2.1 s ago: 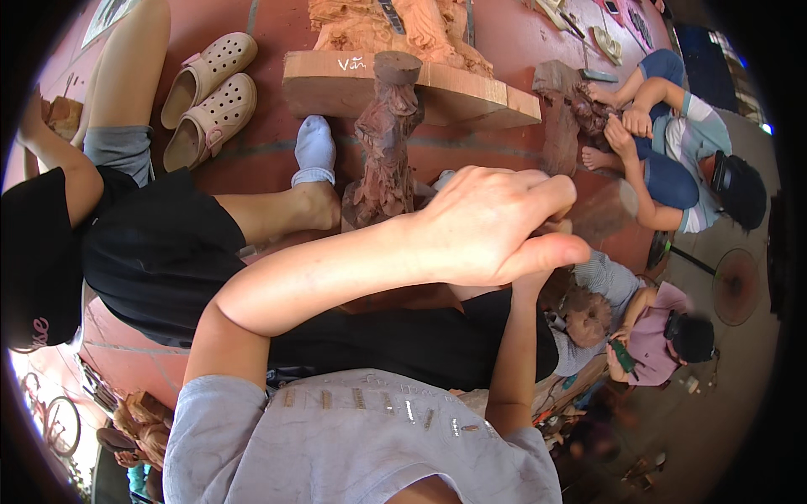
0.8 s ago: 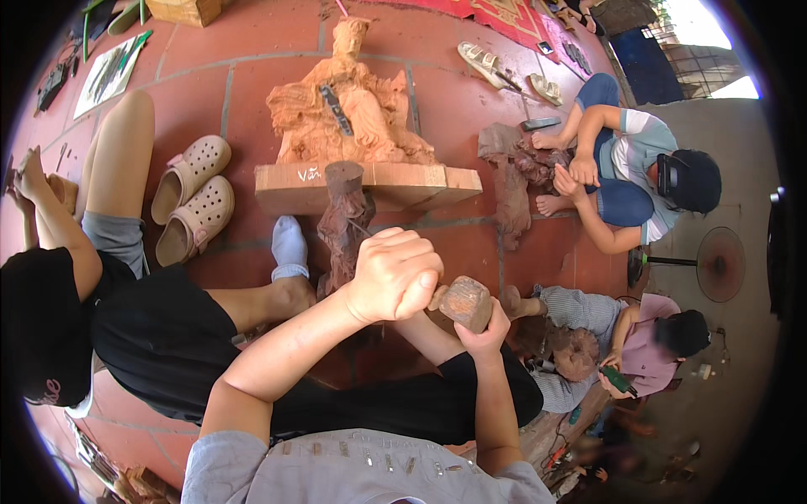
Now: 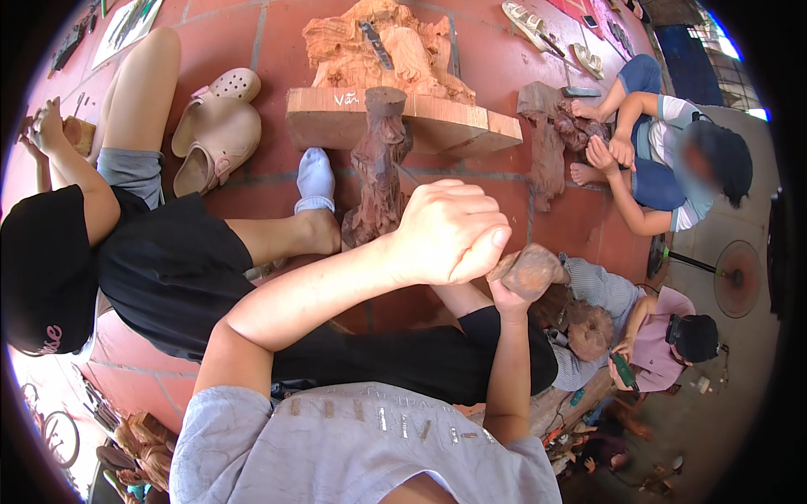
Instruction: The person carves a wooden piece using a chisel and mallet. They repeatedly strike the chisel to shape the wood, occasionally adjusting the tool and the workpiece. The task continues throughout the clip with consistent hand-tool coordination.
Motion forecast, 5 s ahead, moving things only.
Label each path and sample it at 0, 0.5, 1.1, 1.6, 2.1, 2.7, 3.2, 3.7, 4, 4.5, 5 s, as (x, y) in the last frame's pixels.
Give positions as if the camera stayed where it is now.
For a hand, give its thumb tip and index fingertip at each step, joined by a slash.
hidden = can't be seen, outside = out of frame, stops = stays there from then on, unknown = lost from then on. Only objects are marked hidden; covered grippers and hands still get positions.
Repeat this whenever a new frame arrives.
metal chisel with wooden handle: (501, 267) (479, 246) (459, 247) (489, 262) (409, 215) (390, 175) (394, 167) (383, 178) (390, 179) (404, 281) (381, 277)
wooden club mallet: (530, 273) (533, 262) (512, 269) (533, 288) (521, 279) (462, 308) (454, 292) (457, 295) (478, 326) (446, 297) (435, 277)
left hand: (502, 229)/(476, 239) (483, 211)/(463, 220) (464, 211)/(444, 221) (489, 221)/(475, 231) (462, 317)/(465, 296) (434, 266)/(405, 253) (440, 251)/(412, 244) (429, 268)/(406, 257) (429, 266)/(404, 257) (419, 257)/(401, 247) (407, 253)/(379, 243)
right hand: (487, 264)/(509, 254) (485, 264)/(506, 249) (485, 261)/(507, 252) (494, 260)/(511, 257) (492, 258)/(509, 249) (479, 255)/(499, 254) (484, 255)/(499, 254) (486, 252)/(502, 253) (482, 259)/(500, 261) (477, 260)/(492, 257) (477, 256)/(490, 252)

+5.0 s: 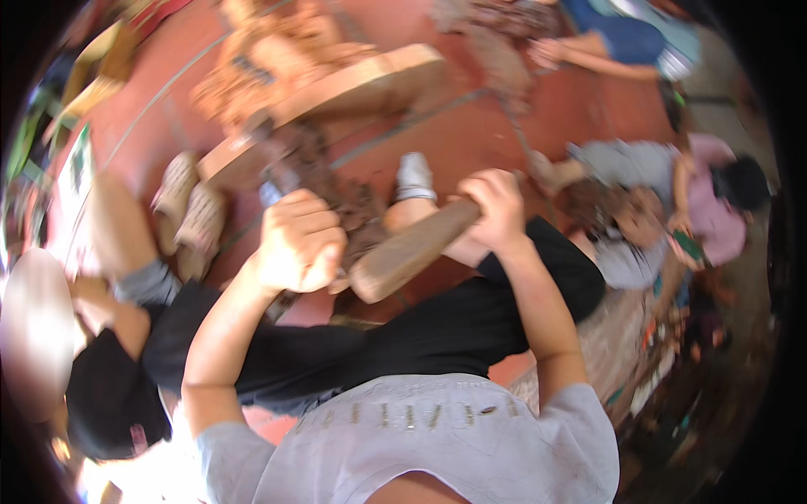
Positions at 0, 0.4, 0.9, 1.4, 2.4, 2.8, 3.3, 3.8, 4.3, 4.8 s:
metal chisel with wooden handle: (338, 282) (232, 264) (417, 260) (405, 256) (327, 172) (316, 171) (316, 171) (343, 211) (337, 198) (333, 197)
wooden club mallet: (422, 244) (446, 218) (493, 128) (541, 147) (479, 159) (496, 118) (514, 105) (507, 239) (489, 235) (479, 243)
left hand: (349, 249)/(325, 251) (336, 257)/(303, 194) (413, 278)/(411, 249) (409, 274)/(402, 250) (421, 100)/(395, 82) (386, 85)/(385, 107) (377, 88)/(385, 106) (444, 239)/(420, 240) (421, 249)/(394, 246) (412, 256)/(388, 249)
right hand: (458, 202)/(466, 191) (467, 197)/(473, 184) (474, 181)/(489, 161) (487, 174)/(498, 163) (477, 184)/(482, 159) (490, 162)/(500, 140) (481, 159)/(490, 135) (494, 184)/(506, 171) (481, 190)/(499, 176) (474, 199)/(485, 187)

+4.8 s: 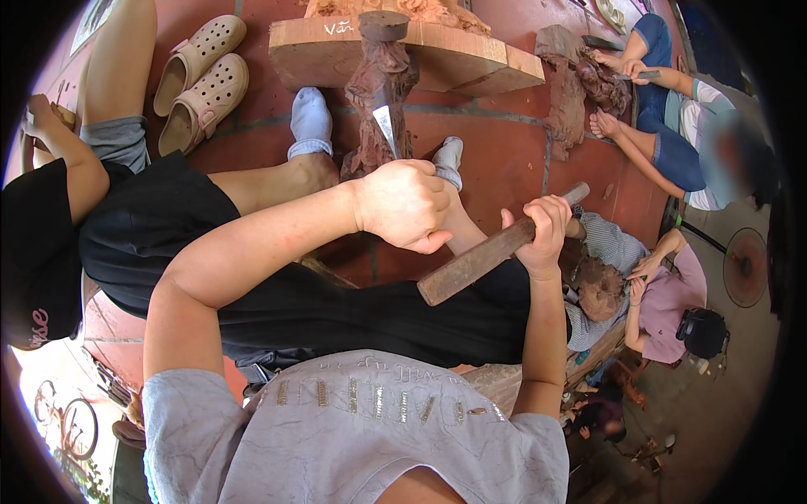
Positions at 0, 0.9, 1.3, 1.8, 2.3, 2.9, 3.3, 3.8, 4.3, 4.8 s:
metal chisel with wooden handle: (388, 136) (374, 142) (391, 137) (390, 136) (387, 132) (391, 136) (389, 134) (358, 130) (388, 135) (386, 131)
wooden club mallet: (494, 251) (494, 245) (495, 250) (493, 250) (493, 242) (500, 257) (501, 261) (504, 265) (507, 269) (498, 254)
left hand: (438, 234)/(417, 215) (443, 230)/(420, 219) (448, 233)/(425, 215) (443, 232)/(421, 218) (441, 225)/(417, 213) (453, 236)/(429, 217) (445, 237)/(421, 222) (449, 215)/(423, 205) (449, 237)/(424, 222) (441, 234)/(414, 220)

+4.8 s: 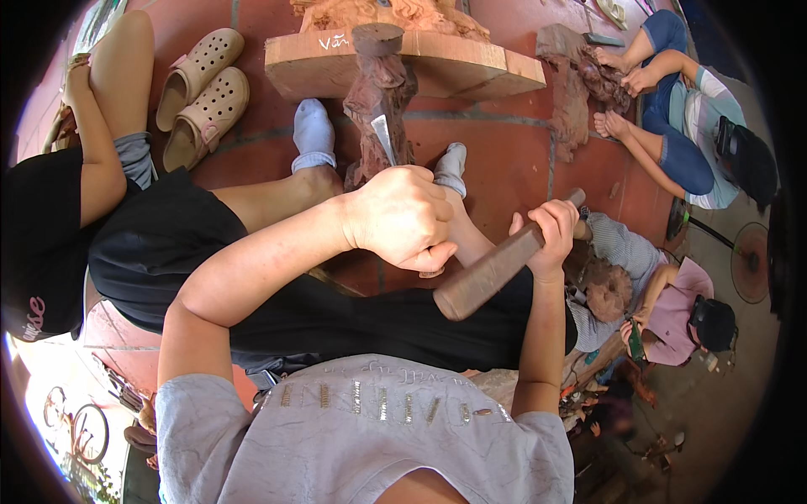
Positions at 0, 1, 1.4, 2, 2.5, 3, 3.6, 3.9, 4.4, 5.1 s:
metal chisel with wooden handle: (386, 145) (353, 137) (388, 146) (388, 142) (386, 134) (386, 129) stops
left hand: (442, 247)/(416, 233) (441, 221)/(413, 215) (446, 249)/(419, 234) (439, 244)/(413, 231) (441, 240)/(410, 225) (461, 236)/(432, 225) (463, 234)/(439, 223) (462, 230)/(436, 219) (479, 239)/(442, 230) (470, 229)/(438, 219)

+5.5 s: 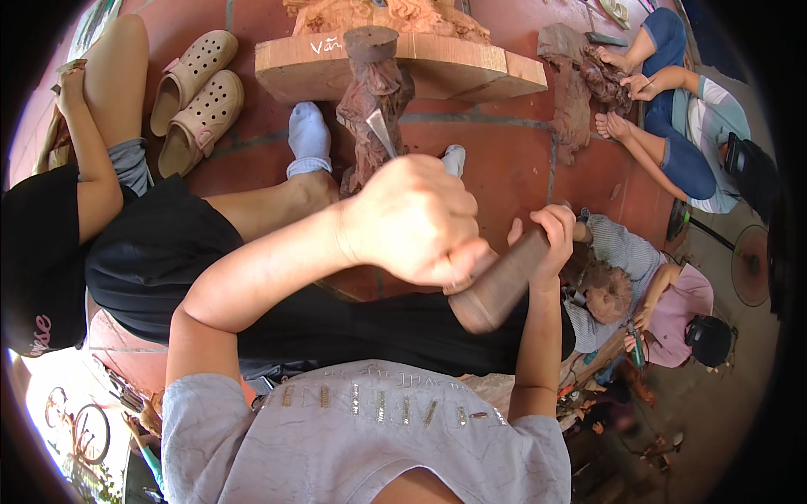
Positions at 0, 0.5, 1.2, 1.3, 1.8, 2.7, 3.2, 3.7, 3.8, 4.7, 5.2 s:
metal chisel with wooden handle: (383, 137) (383, 134) (388, 148) (389, 145) (385, 138) (385, 140) (381, 136) (379, 133) (379, 131) (372, 133) (331, 63)
wooden club mallet: (506, 277) (526, 289) (511, 277) (511, 279) (502, 273) (511, 280) (514, 290) (510, 288) (496, 265) (491, 253) (535, 271)
left hand: (475, 247)/(439, 238) (471, 240)/(434, 230) (477, 254)/(437, 244) (474, 254)/(438, 244) (464, 244)/(431, 232) (463, 247)/(432, 235) (456, 247)/(430, 233) (452, 242)/(425, 231) (451, 241)/(424, 230) (464, 231)/(434, 223) (340, 97)/(326, 43)
right hand: (517, 221)/(535, 216) (516, 222)/(538, 216) (517, 220)/(536, 215) (517, 219)/(536, 215) (517, 221)/(536, 216) (519, 220)/(538, 217) (515, 221)/(533, 217) (512, 222)/(531, 216) (514, 220)/(532, 215) (507, 221)/(525, 216) (554, 246)/(575, 244)

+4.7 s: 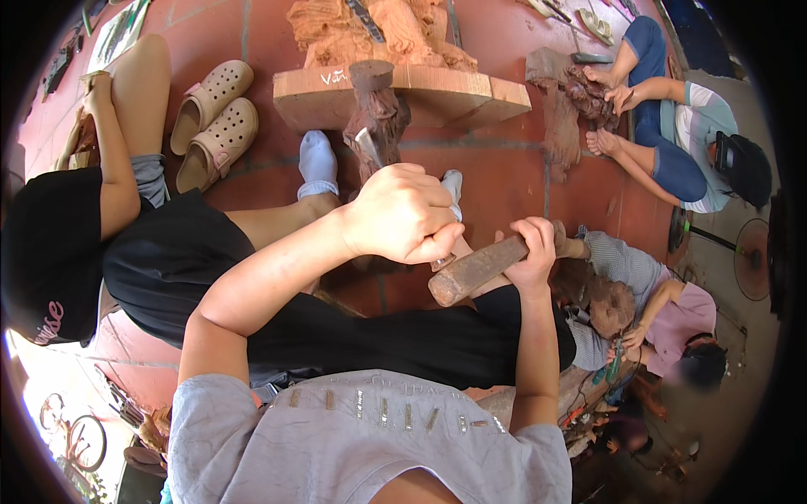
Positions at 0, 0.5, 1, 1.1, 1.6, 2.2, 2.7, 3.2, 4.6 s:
metal chisel with wooden handle: (373, 151) (340, 88) outside outside (540, 151) (456, 97) (461, 95) (455, 94) (448, 107)
wooden club mallet: (487, 265) (529, 277) (622, 321) (623, 299) (570, 85) (510, 160) (526, 153) (522, 154) (524, 163)
left hand: (456, 235)/(429, 230) (347, 114)/(336, 72) (327, 5)/outside (347, 2)/outside (519, 160)/(531, 136) (498, 114)/(496, 91) (507, 114)/(507, 87) (492, 109)/(492, 85) (497, 136)/(495, 110)
right hand: (501, 234)/(516, 227) (545, 252)/(564, 247) (666, 288)/(697, 299) (675, 270)/(704, 278) (529, 131)/(542, 119) (476, 181)/(486, 173) (495, 168)/(504, 158) (486, 177)/(492, 165) (488, 178)/(499, 170)

